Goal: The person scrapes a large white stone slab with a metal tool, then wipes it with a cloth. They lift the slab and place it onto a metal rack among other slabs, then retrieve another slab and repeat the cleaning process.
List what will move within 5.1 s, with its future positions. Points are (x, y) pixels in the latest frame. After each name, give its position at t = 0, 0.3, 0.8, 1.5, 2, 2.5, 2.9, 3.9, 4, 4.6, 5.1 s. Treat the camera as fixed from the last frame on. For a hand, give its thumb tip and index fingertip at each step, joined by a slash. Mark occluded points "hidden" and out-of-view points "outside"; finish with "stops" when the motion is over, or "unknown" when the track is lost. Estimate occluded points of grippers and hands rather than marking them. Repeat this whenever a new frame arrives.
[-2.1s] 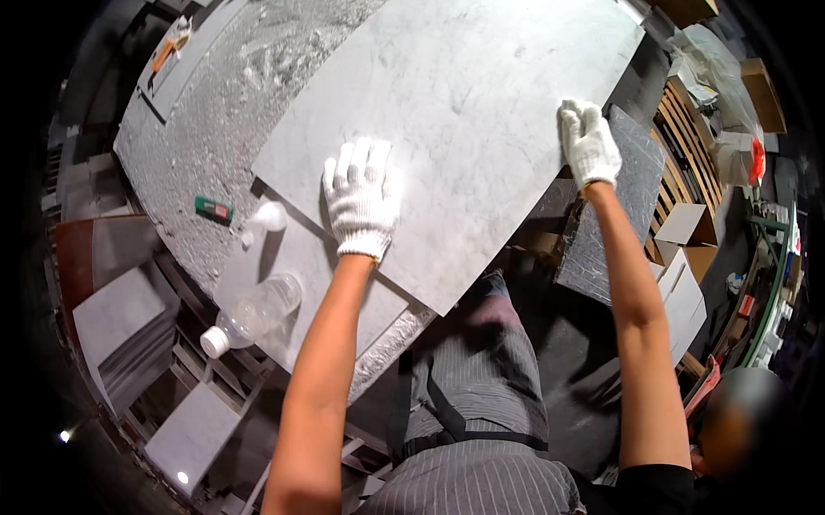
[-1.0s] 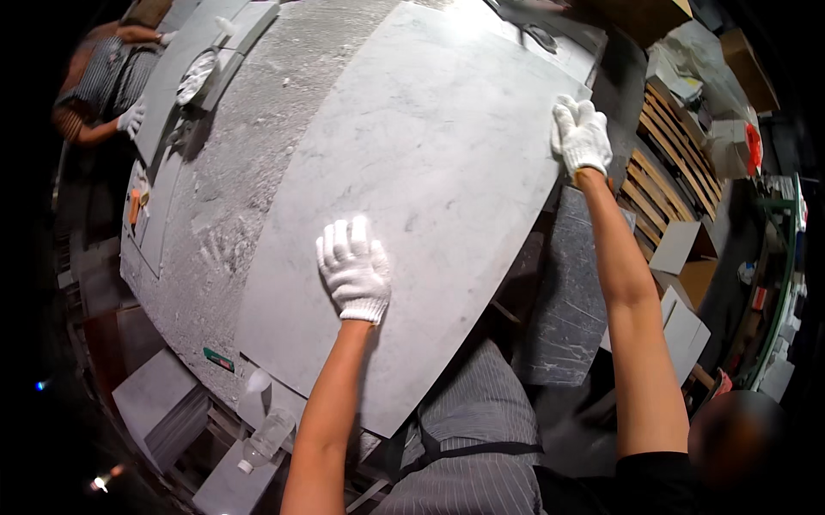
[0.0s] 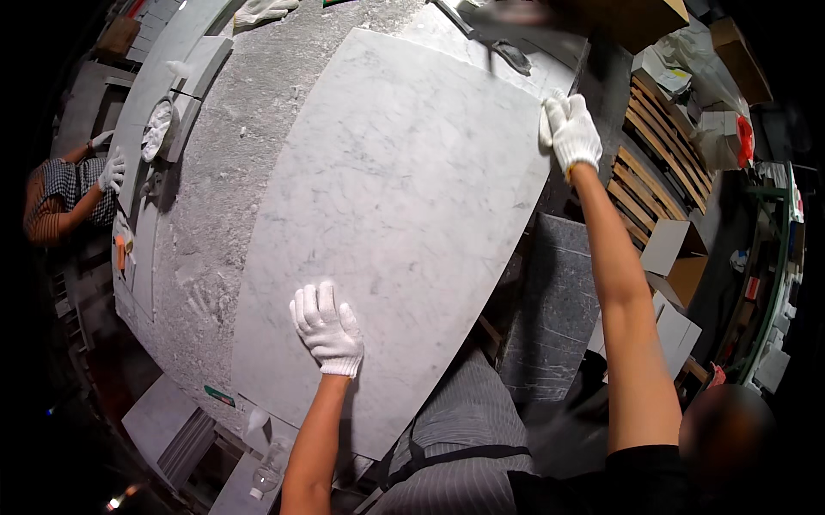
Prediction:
wadded white cloth: (548, 120) (516, 182) (536, 154) (535, 151) (526, 172) (524, 181) (534, 157) (489, 270) (470, 316) (443, 331) (419, 374)
right hand: (552, 104)/(563, 108) (517, 170)/(524, 153) (540, 136)/(553, 136) (543, 133)/(554, 133) (534, 154)/(544, 146) (531, 167)/(543, 163) (544, 141)/(553, 140) (498, 255)/(505, 235) (478, 305)/(485, 284) (455, 317)/(456, 309) (430, 368)/(428, 356)

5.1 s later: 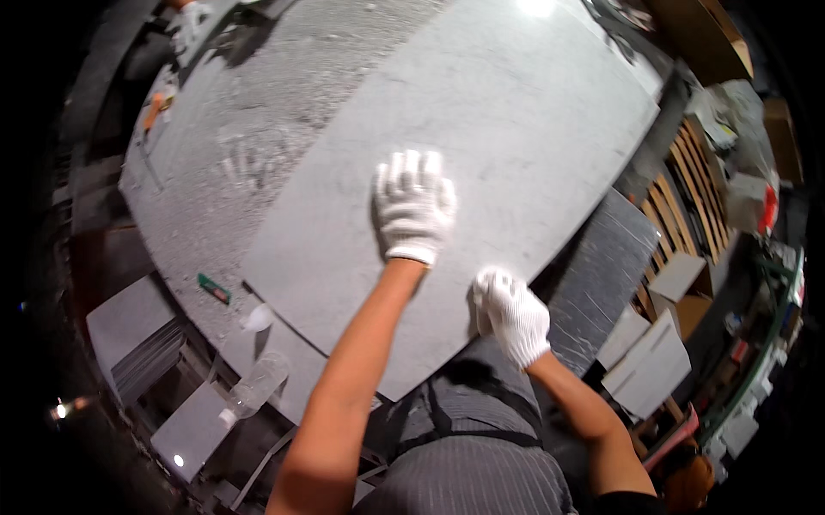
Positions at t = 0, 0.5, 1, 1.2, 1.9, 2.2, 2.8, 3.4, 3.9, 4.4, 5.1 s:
wadded white cloth: (481, 296) (474, 313) (458, 321) (446, 329) (464, 319) (451, 332) (482, 302) (375, 385) (385, 378) (451, 339) (418, 356)
left hand: (443, 184)/(432, 155) (443, 187)/(434, 167) (366, 290)/(350, 269) (363, 291)/(345, 270) (369, 283)/(352, 265) stops
right hand: (496, 291)/(498, 278) (480, 303)/(480, 292) (483, 306)/(476, 303) (459, 325)/(450, 322) (470, 319)/(470, 312) (445, 334)/(441, 330) (483, 302)/(478, 305) (392, 380)/(388, 377) (401, 374)/(394, 370) (444, 343)/(436, 351) (422, 358)/(423, 358)

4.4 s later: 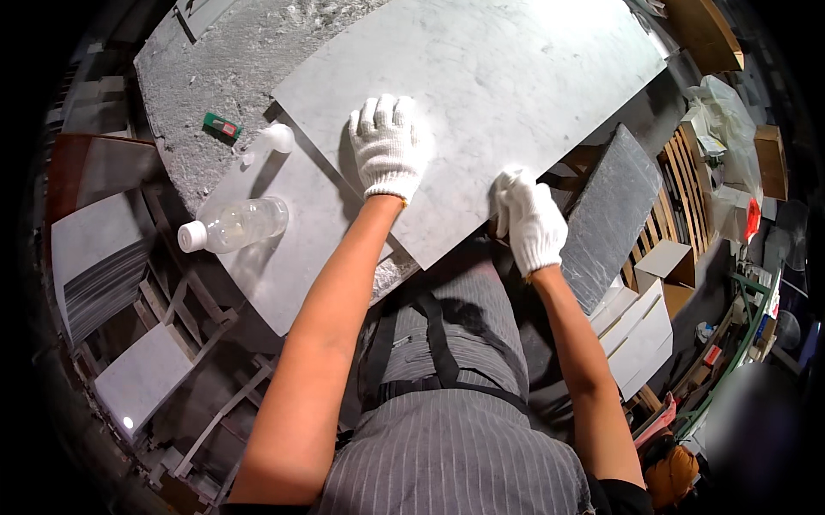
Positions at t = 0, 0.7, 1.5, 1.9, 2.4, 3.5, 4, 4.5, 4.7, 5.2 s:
wadded white cloth: (504, 193) (459, 219) (528, 156) (629, 89) (622, 87) (521, 167) (414, 289) (525, 224) (561, 200) outside
left hand: (416, 123)/(409, 100) (413, 128)/(404, 103) (403, 136)/(398, 109) (401, 139)/(394, 113) (388, 152)/(380, 128) (405, 134)/(399, 107) (411, 132)/(403, 110) (410, 131)/(405, 111) (414, 132)/(407, 113) (409, 139)/(405, 116)
right hand: (494, 198)/(484, 208) (466, 218)/(465, 221) (549, 145)/(543, 147) (633, 90)/(637, 101) (633, 82)/(626, 79) (534, 152)/(526, 161) (421, 296)/(417, 286) (533, 231)/(538, 218) (567, 208)/(585, 180) outside

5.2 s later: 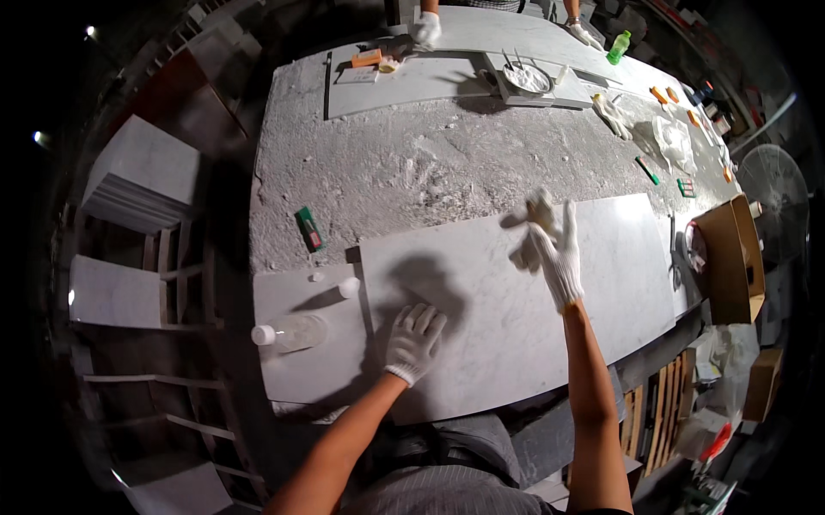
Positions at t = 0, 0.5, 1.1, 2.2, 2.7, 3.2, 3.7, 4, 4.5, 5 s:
wadded white cloth: (534, 214) (513, 203) (513, 203) (513, 203) (513, 203) (537, 208) (590, 369) (592, 360) (575, 368) (603, 367)
right hand: (549, 233)/(584, 208) (538, 346)/(553, 322) (427, 415)/(440, 389) (481, 410)/(507, 383) (575, 308)/(596, 295) (524, 186)/(540, 161) (589, 387)/(601, 368) (583, 360)/(599, 357) (581, 376)/(593, 364) (603, 368)/(611, 364)

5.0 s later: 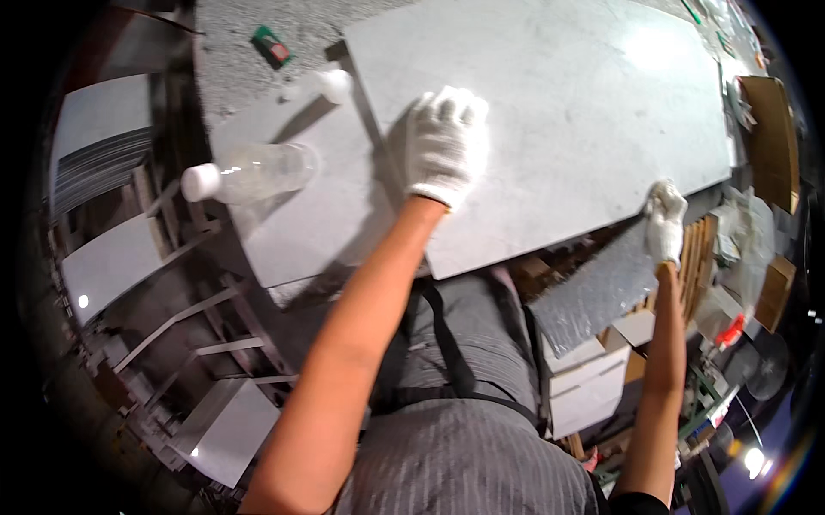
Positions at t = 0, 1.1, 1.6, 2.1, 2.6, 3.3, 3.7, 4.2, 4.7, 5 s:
wadded white cloth: (661, 197) (607, 213) (668, 192) (702, 180) (722, 172) (570, 218) (459, 257) (575, 218) (686, 189) (629, 195)
left hand: (485, 124)/(485, 112) (469, 123)/(474, 107) (459, 128)/(463, 109) (450, 132)/(447, 113) (457, 133)/(451, 113) (485, 126)/(489, 105) (494, 122)/(489, 115) (481, 129)/(487, 112) (463, 137)/(480, 111) (476, 130)/(483, 110)
right hand: (662, 199)/(667, 195) (612, 217)/(611, 218) (667, 190)/(668, 198) (700, 183)/(702, 187) (721, 172)/(719, 171) (561, 228)/(570, 234) (450, 266)/(460, 253) (575, 223)/(585, 218) (687, 183)/(689, 177) (619, 206)/(614, 213)

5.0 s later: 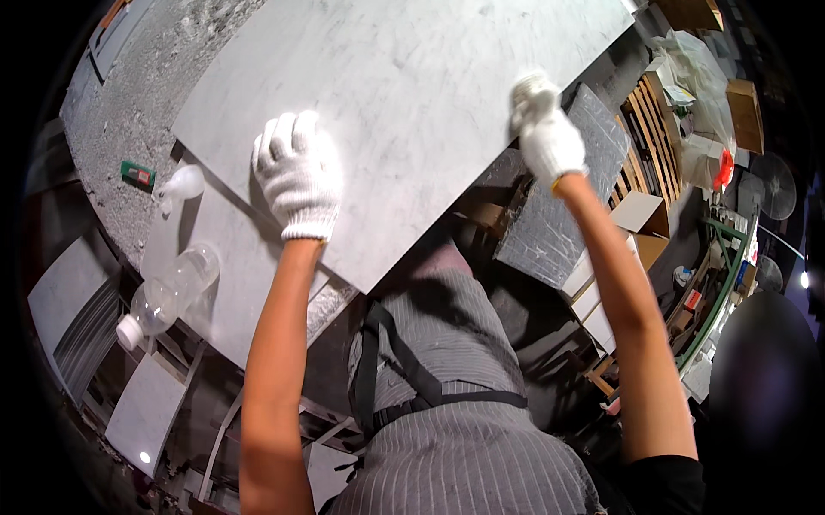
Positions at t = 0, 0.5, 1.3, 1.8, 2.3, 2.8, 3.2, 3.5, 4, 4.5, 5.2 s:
wadded white cloth: (528, 97) (417, 220) (513, 119) (492, 141) (495, 142) (524, 119) (478, 149) (577, 57) (573, 61) (631, 25) (425, 211)
left hand: (320, 138)/(311, 117) (328, 139)/(321, 115) (334, 139)/(312, 107) (344, 82)/(317, 49) (344, 71)/(321, 39) (348, 60)/(325, 30) (339, 45)/(319, 17) (338, 45)/(322, 16) (322, 54)/(310, 27) (331, 50)/(317, 21) (359, 58)/(342, 34)
right hand: (526, 114)/(527, 123) (420, 228)/(416, 205) (517, 130)/(521, 122) (502, 149)/(502, 127) (516, 136)/(517, 120) (522, 128)/(526, 121) (506, 146)/(511, 135) (579, 55)/(582, 68) (576, 68)/(579, 71) (629, 21)/(629, 18) (456, 203)/(442, 190)

